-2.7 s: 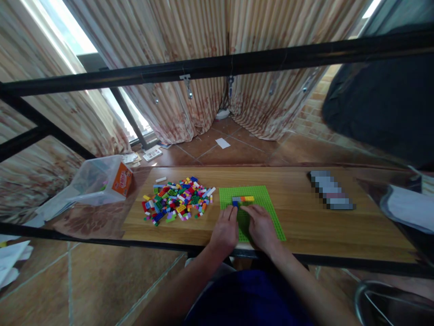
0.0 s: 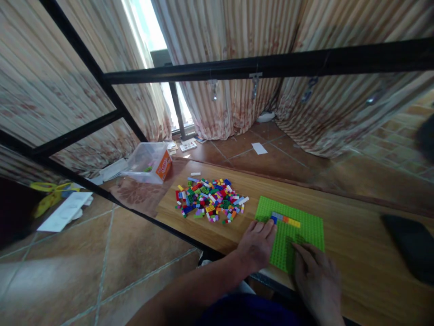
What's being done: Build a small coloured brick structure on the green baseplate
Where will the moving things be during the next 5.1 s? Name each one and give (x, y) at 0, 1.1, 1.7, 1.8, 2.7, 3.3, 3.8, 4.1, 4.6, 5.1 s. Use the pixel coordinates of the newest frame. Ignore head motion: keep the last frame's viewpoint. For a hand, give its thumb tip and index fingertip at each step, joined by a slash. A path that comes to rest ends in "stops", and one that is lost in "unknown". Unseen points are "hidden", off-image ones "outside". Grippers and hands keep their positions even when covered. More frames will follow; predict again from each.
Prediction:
dark green brick: hidden hidden hidden hidden (271, 228) (268, 225) (266, 222) (267, 222) (264, 223) (263, 224)
left hand: (274, 243)/(277, 227) (223, 208)/(228, 197) (223, 208)/(231, 203) (223, 208)/(230, 204) (271, 232)/(266, 235) (264, 227)/(266, 225) (264, 225)/(262, 224) (264, 226)/(265, 216) (265, 226)/(263, 221) (260, 230)/(264, 218)

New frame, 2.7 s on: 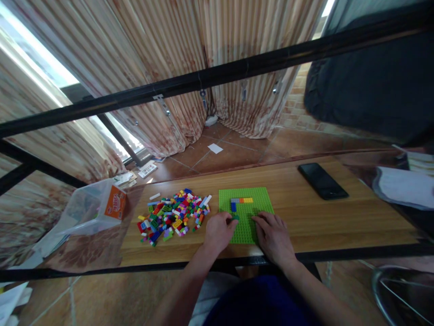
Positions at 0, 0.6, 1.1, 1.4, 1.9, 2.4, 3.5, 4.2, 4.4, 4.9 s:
left hand: (235, 221)/(233, 225) (229, 219)/(231, 216) (228, 217)/(228, 217) (228, 219)/(227, 209) (229, 218)/(228, 214) (227, 223)/(228, 211) (230, 223)/(231, 209) (229, 217)/(231, 223) stops
right hand: (257, 225)/(252, 219) (258, 224)/(252, 219) (258, 225)/(252, 219) (258, 225)/(252, 219) (258, 225)/(252, 219) (258, 224)/(252, 219) (258, 224)/(253, 219) (238, 213)/(237, 219) stops

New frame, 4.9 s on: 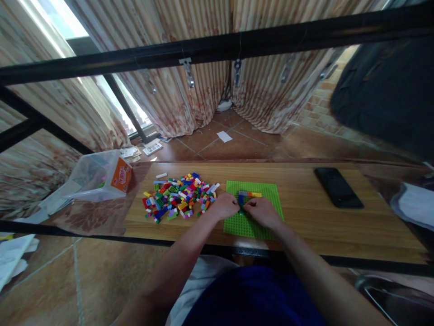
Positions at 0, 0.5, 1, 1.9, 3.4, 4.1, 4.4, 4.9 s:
left hand: (235, 208)/(238, 212) (234, 208)/(238, 213) (235, 210)/(236, 217) (237, 215)/(238, 223) unknown
right hand: (246, 207)/(244, 213) (246, 208)/(245, 214) (245, 208)/(245, 215) (246, 217)/(247, 218) (247, 239)/(246, 236) stops

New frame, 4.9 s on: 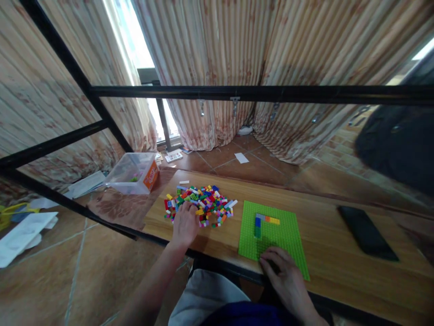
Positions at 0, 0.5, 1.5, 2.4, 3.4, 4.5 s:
yellow brick: (199, 213) (253, 265) (306, 274) (281, 228) (267, 237) (268, 239)
left hand: (195, 215)/(198, 214) (253, 260)/(253, 267) (258, 247)/(262, 232) (261, 240)/(260, 219) (256, 241)/(260, 224) (257, 253)/(266, 237)
right hand: (262, 260)/(260, 260) (255, 271)/(248, 255) (314, 285)/(308, 272) (280, 230)/(284, 226) (273, 240)/(267, 237) (271, 237)/(268, 238)

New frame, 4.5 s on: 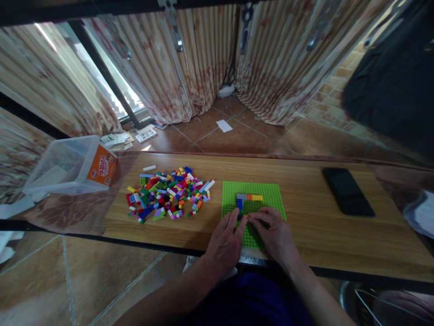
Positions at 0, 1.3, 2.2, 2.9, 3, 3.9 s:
left hand: (236, 236)/(246, 218) (244, 214)/(247, 214) (243, 213)/(245, 218) (214, 233)/(222, 231) (203, 236)/(211, 233) (195, 210)/(197, 203)
right hand: (250, 218)/(247, 218) (256, 217)/(252, 217) (256, 215)/(251, 219) (255, 228)/(249, 215) (246, 235)/(242, 218) (247, 221)/(245, 214)

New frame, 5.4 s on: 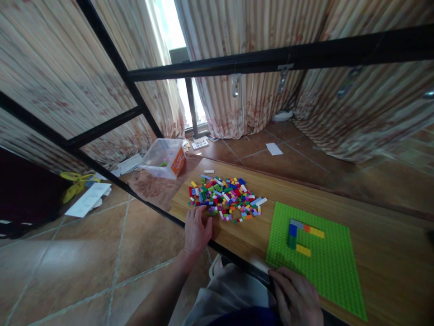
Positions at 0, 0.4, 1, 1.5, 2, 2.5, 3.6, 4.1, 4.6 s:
small purple brick: (212, 210) (213, 211) (243, 229) (258, 243) (253, 237) (252, 219) (245, 210) hidden hidden
small lime green brick: hidden hidden hidden (252, 239) (247, 233) (234, 221) (239, 212) hidden hidden
left hand: (209, 219)/(207, 208) (211, 217)/(211, 206) (232, 231)/(237, 217) (257, 248)/(256, 236) (256, 240)/(254, 243) (242, 224)/(240, 225) (234, 214)/(241, 214) (211, 208)/(213, 200) (204, 200)/(203, 188)

